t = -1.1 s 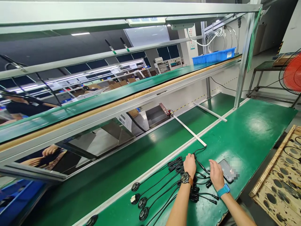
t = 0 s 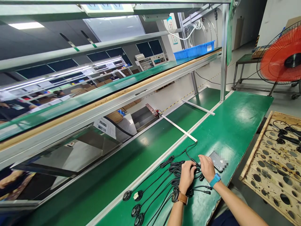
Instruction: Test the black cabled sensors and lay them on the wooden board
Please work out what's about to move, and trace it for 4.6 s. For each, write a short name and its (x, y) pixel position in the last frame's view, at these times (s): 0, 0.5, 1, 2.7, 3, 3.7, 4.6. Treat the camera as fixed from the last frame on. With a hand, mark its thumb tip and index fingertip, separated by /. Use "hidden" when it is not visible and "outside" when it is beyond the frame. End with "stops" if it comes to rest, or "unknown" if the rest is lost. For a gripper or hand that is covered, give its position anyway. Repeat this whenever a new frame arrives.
small white round test piece: (136, 196) (136, 196) (136, 196) (118, 211) (113, 216) hidden hidden
left hand: (195, 167)/(196, 167) (195, 168)/(196, 170) (195, 168)/(197, 171) (140, 198)/(132, 195) (139, 199)/(131, 197) (137, 203)/(130, 200) (136, 202)/(133, 202)

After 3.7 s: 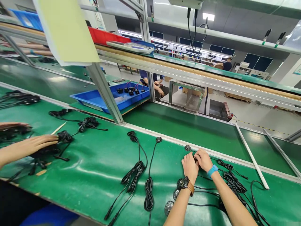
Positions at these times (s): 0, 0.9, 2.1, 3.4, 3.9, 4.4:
black tester connector cable: (254, 201) (254, 201) (254, 201) (260, 203) (257, 204) (254, 199)
left hand: (194, 161)/(193, 154) (195, 161)/(193, 158) (256, 191)/(255, 196) (263, 202)/(263, 206) (261, 203)/(261, 209) (236, 178)/(237, 172)
right hand: (196, 154)/(195, 158) (186, 145)/(187, 147) (276, 216)/(270, 208) (271, 216)/(263, 209) (267, 216)/(260, 209) outside

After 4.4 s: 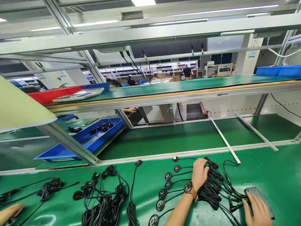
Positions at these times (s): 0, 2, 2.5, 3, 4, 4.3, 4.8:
left hand: (207, 169)/(208, 163) (178, 163)/(175, 157) (177, 163)/(175, 158) (177, 165)/(175, 159) (179, 160)/(175, 157) stops

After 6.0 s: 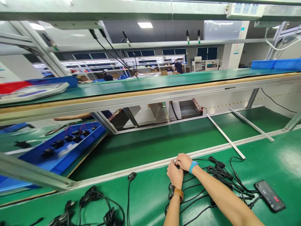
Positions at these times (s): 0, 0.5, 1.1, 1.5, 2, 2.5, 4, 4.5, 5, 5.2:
small white round test piece: (201, 158) (225, 152) (226, 154) (226, 154) (226, 154) (226, 154) hidden hidden hidden hidden
bunch of black cabled sensors: (220, 178) (220, 178) (220, 178) (220, 178) (221, 188) (214, 187) hidden outside outside outside
black tester connector cable: (236, 176) (240, 176) (246, 176) (246, 173) (246, 173) (246, 173) hidden hidden hidden hidden
right hand: (176, 161)/(176, 163) (225, 147)/(224, 153) (244, 179)/(241, 181) (250, 180)/(245, 177) (217, 172)/(217, 159) (225, 207)/(211, 168) unknown

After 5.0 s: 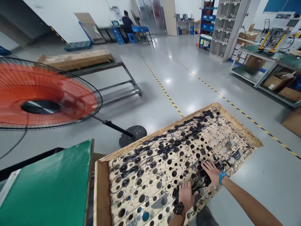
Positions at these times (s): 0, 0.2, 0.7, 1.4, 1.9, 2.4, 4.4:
bunch of black cabled sensors: (200, 182) (203, 187) (209, 188) stops
black cabled sensor: hidden hidden (201, 165) (210, 126) (200, 124) (201, 123) (195, 131)
left hand: (195, 189)/(192, 184) (189, 185)/(191, 186) (183, 177)/(185, 181) (207, 141)/(208, 144) (199, 130)/(197, 131) (207, 135)/(205, 129) (178, 181)/(178, 180)
right hand: (208, 187)/(201, 165) (205, 172)/(202, 163) (204, 163)/(202, 162) (213, 123)/(213, 123) (204, 118)/(203, 118) (206, 119)/(204, 119) (209, 159)/(207, 159)

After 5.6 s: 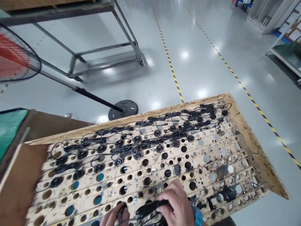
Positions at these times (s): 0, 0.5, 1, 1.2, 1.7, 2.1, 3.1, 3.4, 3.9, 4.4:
black cabled sensor: (150, 208) (212, 118) (208, 118) (209, 119) (208, 121) (207, 122) (206, 125) stops
black cabled sensor: hidden hidden hidden hidden hidden hidden hidden hidden (163, 210) (174, 189)
right hand: (160, 205)/(159, 199) (221, 119)/(218, 116) (216, 118)/(213, 116) (217, 119)/(214, 116) (216, 120)/(212, 118) (216, 126)/(211, 121) (222, 132)/(219, 127) (196, 189)/(191, 186) (171, 213)/(169, 208) (173, 194)/(175, 190)

